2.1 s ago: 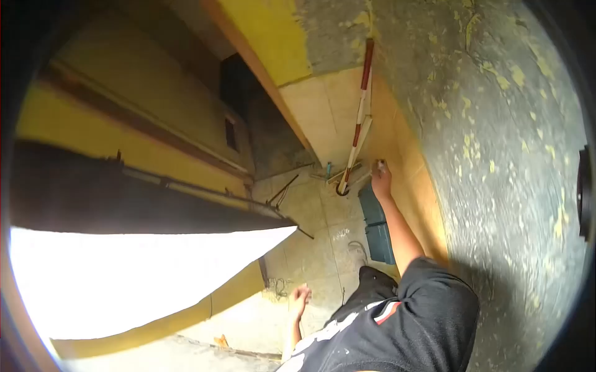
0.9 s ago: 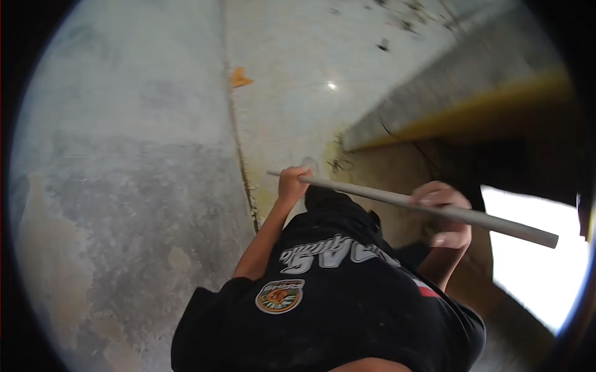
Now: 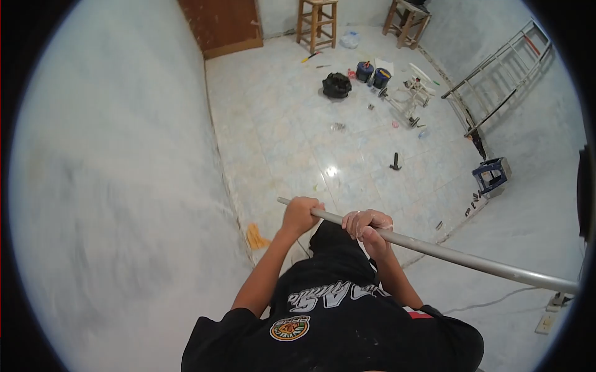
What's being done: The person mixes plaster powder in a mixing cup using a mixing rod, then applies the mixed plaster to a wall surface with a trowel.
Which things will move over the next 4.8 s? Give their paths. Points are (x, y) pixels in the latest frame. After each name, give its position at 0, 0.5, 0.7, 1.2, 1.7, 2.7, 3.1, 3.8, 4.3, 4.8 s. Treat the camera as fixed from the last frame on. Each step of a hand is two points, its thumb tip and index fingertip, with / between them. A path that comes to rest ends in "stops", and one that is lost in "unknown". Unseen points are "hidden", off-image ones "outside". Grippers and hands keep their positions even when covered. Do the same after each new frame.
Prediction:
long gray mixing rod: (400, 239) (363, 41) (342, 17) outside outside outside outside outside outside outside
left hand: (324, 204)/(312, 211) (328, 44)/(320, 44) (313, 25)/(309, 25) (310, 0)/outside outside outside stops
right hand: (365, 226)/(362, 237) (320, 24)/(325, 30) (307, 7)/(312, 13) outside outside stops

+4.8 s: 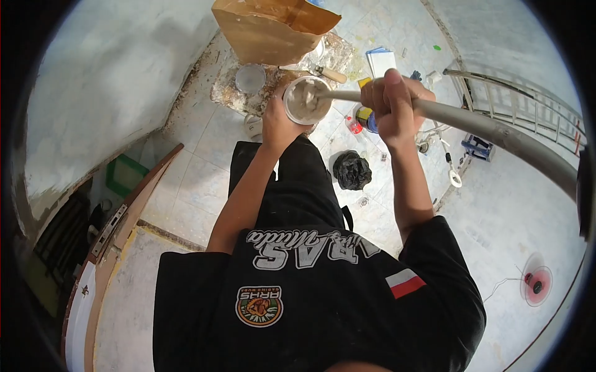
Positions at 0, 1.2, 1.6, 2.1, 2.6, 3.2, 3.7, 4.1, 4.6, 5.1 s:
long gray mixing rod: (430, 110) (427, 107) (446, 122) (452, 116) (456, 108) (437, 93) (428, 82) (460, 102) (461, 127) (459, 142)
left hand: (315, 120)/(287, 84) (314, 118)/(292, 78) (312, 117)/(295, 75) (313, 115)/(293, 79) (312, 113)/(291, 76) (316, 114)/(295, 75) stops
right hand: (390, 69)/(387, 109) (401, 70)/(394, 108) (431, 86)/(421, 123) (441, 83)/(427, 116) (443, 75)/(430, 106) (415, 54)/(397, 89) (406, 50)/(385, 84) (447, 66)/(432, 106) (449, 91)/(431, 123) (453, 112)/(433, 137)

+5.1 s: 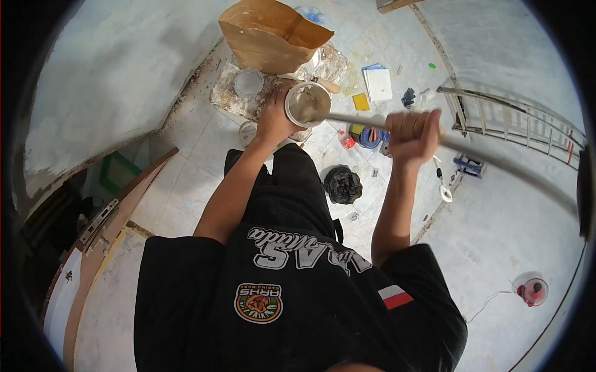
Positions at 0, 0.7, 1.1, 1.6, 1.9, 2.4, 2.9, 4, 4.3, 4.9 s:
long gray mixing rod: (443, 140) (439, 111) (450, 119) (450, 137) (431, 139) (423, 155) (417, 190) (412, 133) (408, 102) (412, 79)
left hand: (309, 124)/(293, 84) (310, 125)/(295, 85) (308, 124)/(294, 87) (308, 126)/(296, 87) (309, 124)/(294, 87) (308, 126)/(295, 88) (313, 122)/(294, 87) (316, 123)/(307, 84) (313, 121)/(300, 81) (317, 123)/(302, 84)
right hand: (436, 112)/(419, 138) (424, 80)/(405, 105) (427, 84)/(417, 116) (438, 105)/(424, 132) (405, 98)/(394, 125) (404, 118)/(394, 147) (393, 173)/(392, 172) (364, 93)/(367, 124) (375, 75)/(363, 100) (378, 57)/(388, 87)

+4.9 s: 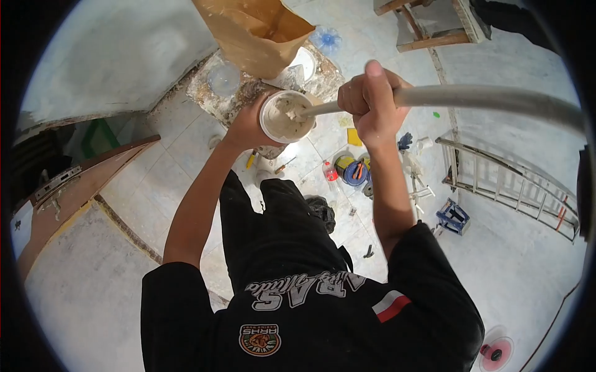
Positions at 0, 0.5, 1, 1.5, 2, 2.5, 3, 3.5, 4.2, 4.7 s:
long gray mixing rod: (410, 97) (412, 144) (379, 148) (385, 119) (421, 138) (391, 151) (406, 87) (405, 247) (409, 235) (416, 143)
right hand: (368, 60)/(375, 104) (363, 100)/(366, 142) (356, 121)/(339, 145) (347, 85)/(346, 114) (373, 102)/(376, 140) (339, 137)/(347, 159) (353, 63)/(360, 100) (376, 219)/(353, 203) (357, 204)/(352, 205) (397, 99)/(360, 138)

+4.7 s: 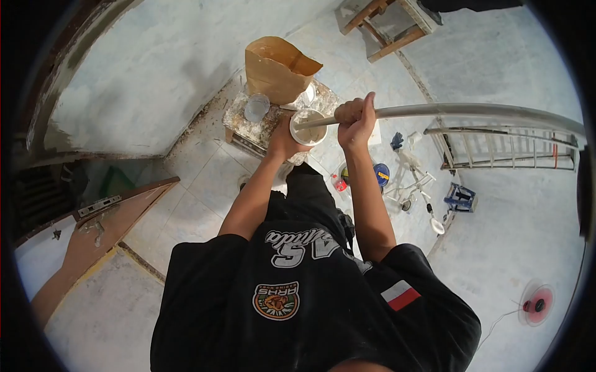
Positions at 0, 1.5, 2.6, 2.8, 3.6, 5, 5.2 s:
long gray mixing rod: (391, 112) (378, 67) (367, 72) (382, 85) (409, 94) (373, 192) (384, 194)
small trowel with wooden handle: hidden hidden hidden hidden hidden (336, 107) (332, 126)
left hand: (311, 145)/(298, 114) (311, 143)/(295, 113) (312, 145)/(295, 113) (310, 145)/(293, 114) (439, 191)/(458, 91) (415, 328)/(372, 273) (427, 312)/(388, 267)
right hand: (374, 92)/(361, 119) (339, 72)/(347, 90) (324, 79)/(335, 101) (341, 85)/(350, 106) (352, 110)/(341, 104) (378, 115)/(375, 105) (369, 135)/(365, 125)

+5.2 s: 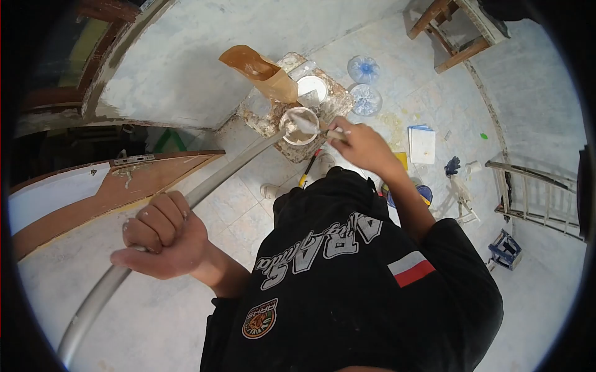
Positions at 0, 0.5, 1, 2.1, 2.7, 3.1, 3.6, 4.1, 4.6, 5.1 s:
long gray mixing rod: (194, 198) (218, 219) (217, 227) (196, 229) (186, 221) (186, 218) (190, 217) (184, 210) (180, 203) (180, 201)
small trowel with wooden handle: (317, 128) (304, 133) (301, 125) (324, 127) (306, 135) (297, 130) (304, 129) (314, 124) (302, 130) (300, 129)
left hand: (108, 262)/(155, 247) (154, 303)/(191, 274) (158, 314)/(192, 283) (135, 310)/(166, 285) (130, 301)/(149, 269) (133, 304)/(154, 271) (135, 305)/(155, 269) (125, 295)/(131, 258) (122, 283)/(117, 244) (121, 280)/(120, 239)
right hand: (335, 143)/(336, 131) (313, 151)/(314, 145) (315, 138)/(316, 135) (336, 135)/(336, 129) (316, 141)/(317, 136) (308, 138)/(314, 136) (314, 141)/(319, 137) (325, 137)/(330, 135) (309, 135)/(312, 134) (314, 136)/(318, 136)

